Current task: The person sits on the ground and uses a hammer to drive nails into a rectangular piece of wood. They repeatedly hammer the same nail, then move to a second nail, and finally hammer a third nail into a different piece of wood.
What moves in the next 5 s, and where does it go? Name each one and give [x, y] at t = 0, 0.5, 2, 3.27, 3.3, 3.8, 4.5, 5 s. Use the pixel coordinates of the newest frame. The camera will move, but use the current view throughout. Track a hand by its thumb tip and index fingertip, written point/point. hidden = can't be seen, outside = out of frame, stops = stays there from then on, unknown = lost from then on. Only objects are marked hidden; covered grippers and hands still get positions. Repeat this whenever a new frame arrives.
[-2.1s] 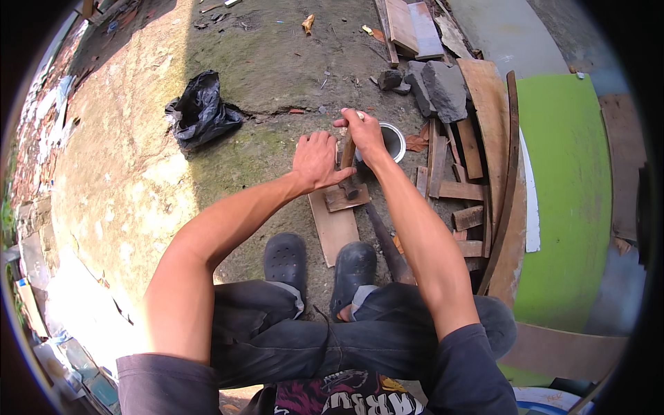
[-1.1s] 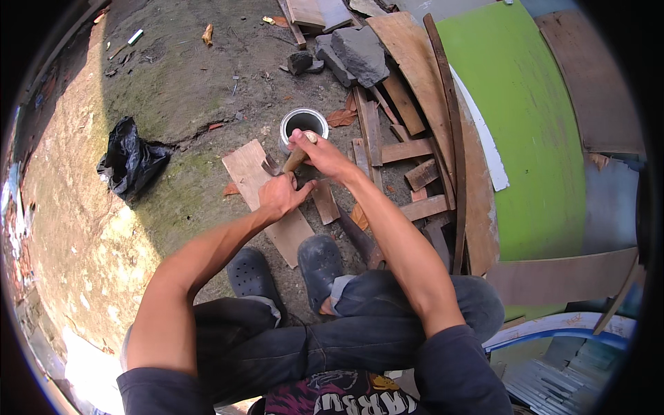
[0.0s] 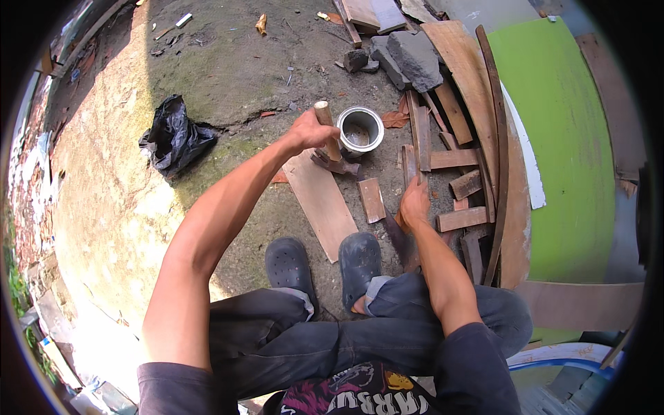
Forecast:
claw hammer with wooden handle: [331, 145] [339, 125] [327, 139] [325, 150] [326, 150] [325, 143] [320, 147] [321, 153]
short grey-brown wood slat: [410, 171] [404, 178] [398, 171] [310, 181] [310, 181] [310, 181] [318, 174] [317, 175]
left hand: [340, 133]/[327, 129] [356, 116]/[343, 123] [334, 82]/[328, 102] [341, 100]/[329, 124] [341, 100]/[329, 125] [320, 132]/[311, 118] [302, 161]/[296, 145] [305, 163]/[298, 145]
right hand: [412, 188]/[416, 182] [395, 190]/[414, 181] [393, 195]/[408, 189] [347, 131]/[350, 124] [346, 117]/[349, 108] [308, 96]/[306, 106] [301, 100]/[305, 115] [316, 113]/[318, 132]

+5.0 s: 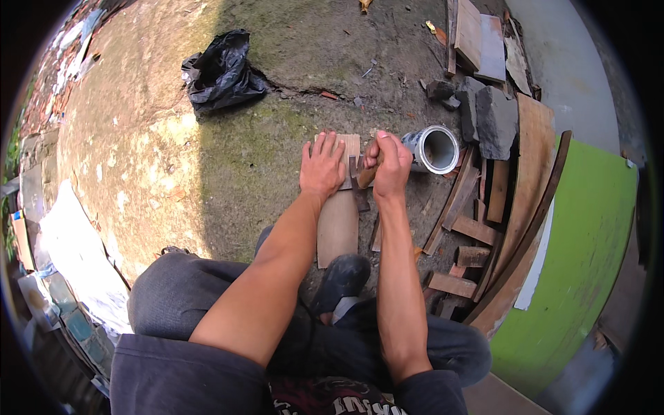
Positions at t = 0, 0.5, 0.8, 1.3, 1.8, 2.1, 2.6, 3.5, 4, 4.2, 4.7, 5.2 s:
claw hammer with wooden handle: [366, 174] [396, 215] [429, 231] [419, 238] [393, 179] [462, 178] [511, 255] [354, 198] [344, 173] [343, 164] [344, 151] [343, 150]
short grey-brown wood slat: [347, 182] [350, 181] [344, 182] [344, 182] [344, 182] [344, 182] [344, 182] [326, 182] [326, 180] [334, 182] stops
left hand: [340, 163]/[342, 142] [342, 158]/[341, 142] [402, 152]/[392, 165] [389, 189]/[382, 193] [360, 100]/[363, 111] [356, 101]/[358, 109] [344, 99]/[334, 94] [314, 170]/[315, 147] [317, 175]/[304, 178] [320, 175]/[312, 184] [321, 173]/[311, 184] [322, 173]/[316, 177]
right hand: [382, 133]/[374, 152] [466, 217]/[437, 232] [515, 270]/[482, 275] [505, 258]/[472, 271] [437, 105]/[428, 147] [495, 98]/[485, 155] [562, 193]/[534, 228] [377, 122]/[369, 154] [368, 103]/[358, 131] [367, 94]/[357, 120] [353, 73]/[345, 101] [359, 70]/[350, 100]

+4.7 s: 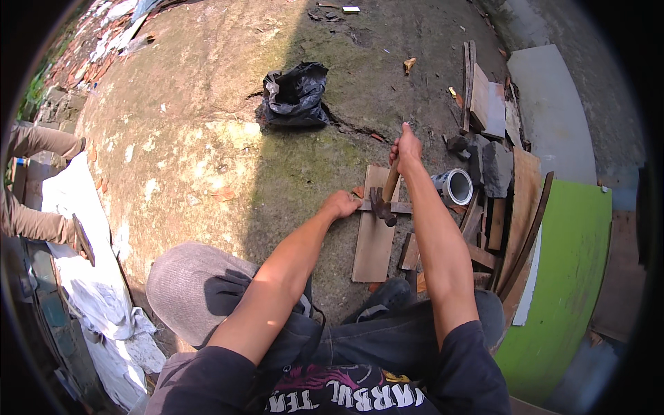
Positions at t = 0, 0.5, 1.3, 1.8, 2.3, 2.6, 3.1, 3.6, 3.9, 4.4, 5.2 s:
claw hammer with wooden handle: [391, 182] [392, 180] [394, 187] [398, 187] [401, 184] [401, 184] [397, 188] [395, 187] [393, 192] [396, 202] [514, 218]
short grey-brown wood slat: [380, 206] [383, 207] [389, 210] [393, 208] [390, 209] [392, 209] [392, 210] [385, 208] stops
left hand: [360, 202]/[349, 210] [361, 201]/[352, 206] [372, 199]/[362, 199] [372, 201]/[357, 199] [370, 207]/[357, 198] [371, 204]/[360, 192] [372, 209]/[370, 189] [383, 174]/[380, 172] [384, 176]/[382, 172] [385, 176]/[381, 171] [480, 176]/[472, 191]
right hand: [406, 122]/[398, 142] [412, 121]/[403, 142] [414, 138]/[408, 153] [414, 141]/[411, 153] [418, 141]/[416, 151] [421, 140]/[419, 150] [418, 143]/[413, 155] [416, 144]/[410, 155] [415, 155]/[409, 165] [415, 188]/[407, 197] [584, 220]/[567, 236]

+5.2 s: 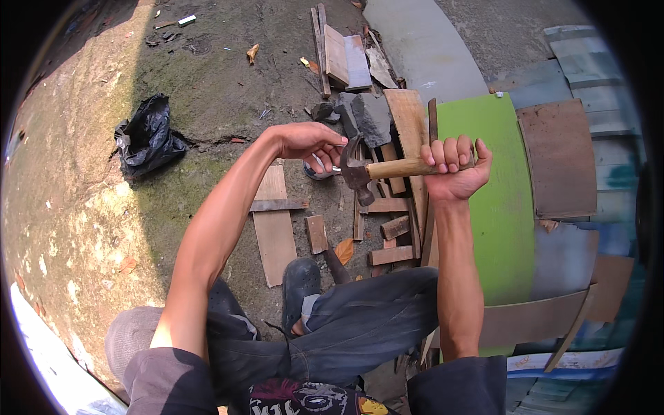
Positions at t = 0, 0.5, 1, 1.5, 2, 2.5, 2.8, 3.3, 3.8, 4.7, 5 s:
claw hammer with wooden handle: [397, 168] [420, 200] [417, 193] [419, 203] [440, 249] [440, 283] [432, 245] [392, 217] [402, 220] [383, 201] [358, 191]
short grey-brown wood slat: [278, 204] [278, 204] [278, 204] [278, 204] [312, 215] [349, 220] stops
light rectangular plywood board: [274, 223] [274, 223] [274, 223] [274, 223] [274, 223] [274, 223] [273, 225] [266, 236] [229, 100] [198, 106] [198, 106]
left hand: [346, 139]/[344, 156] [338, 159]/[336, 165] [269, 141]/[258, 134] [281, 213]/[276, 198] [321, 209]/[306, 204] [311, 200]/[307, 183] [268, 201]/[257, 163] [266, 199]/[249, 193] [206, 109]/[205, 119] [249, 149]/[240, 142] [268, 146]/[262, 141]
right hand: [483, 140]/[466, 163] [496, 165]/[480, 195] [471, 156]/[460, 187] [466, 156]/[457, 191] [493, 218]/[479, 247] [490, 253]/[476, 279] [486, 211]/[472, 242] [440, 166]/[431, 207] [447, 170]/[435, 209] [398, 157]/[397, 183] [369, 159]/[365, 179]

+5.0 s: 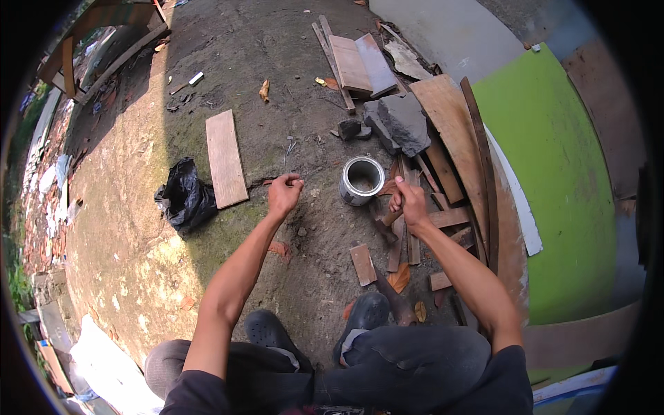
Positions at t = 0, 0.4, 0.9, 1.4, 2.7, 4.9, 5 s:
claw hammer with wooden handle: [393, 216] [393, 197] [394, 187] [387, 184] hidden [385, 226] [385, 230]
board with one pale and one orange face: [351, 64] [351, 64] [357, 66] [332, 46] [373, 80] stops
long narrow wood strip: [333, 66] [333, 66] [333, 66] [333, 66] [332, 65] [314, 220] [316, 218]
left hand: [299, 181]/[295, 177] [334, 109]/[326, 114] [348, 82]/[345, 90] [323, 45]/[311, 51] [349, 100]/[330, 90] [329, 272]/[313, 272] [329, 270]/[313, 270]
right hand: [399, 176]/[400, 200] [401, 176]/[396, 192] [401, 173]/[396, 188] [392, 167]/[386, 181] [387, 167]/[383, 182] [392, 195]/[391, 212] [392, 198]/[391, 214]

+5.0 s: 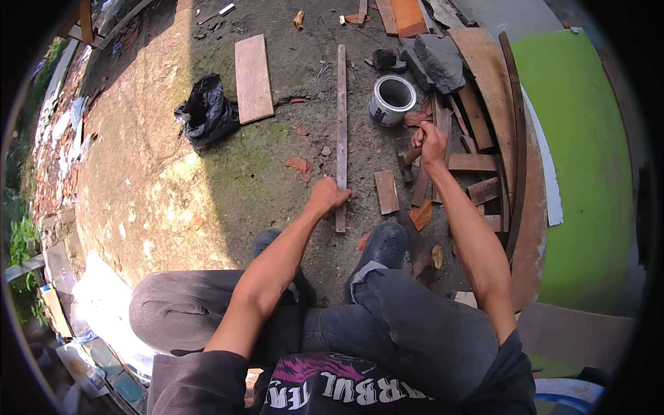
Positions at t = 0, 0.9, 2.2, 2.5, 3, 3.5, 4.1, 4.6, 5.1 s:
claw hammer with wooden handle: [413, 154] [405, 160] [407, 159] [405, 163] [409, 164] [411, 163] [463, 166] [463, 194] [488, 171]
small rectangular wood block: [386, 192] [386, 192] [386, 192] [386, 192] [390, 192] [372, 182] [403, 169] [401, 152] [401, 152]
short grey-brown wood slat: [421, 184] [421, 184] [421, 184] [421, 184] [421, 184] [421, 184] [421, 184] [427, 163] [426, 160]
long narrow wood strip: [341, 137] [338, 123] [343, 126] [347, 126] stops
left hand: [349, 193]/[332, 193] [344, 178]/[332, 167] [354, 172]/[336, 168] [363, 170]/[344, 168] [396, 190]/[378, 170] [378, 178]/[354, 170] [409, 164]/[392, 149] [423, 184]/[417, 173] [420, 178]/[406, 161]
right hand: [423, 122]/[421, 138] [414, 129]/[412, 148] [414, 128]/[412, 147] [412, 137]/[411, 156] [422, 139]/[420, 157] [427, 133]/[424, 151] [510, 136]/[497, 158] [509, 161]/[498, 183] [530, 127]/[519, 152]

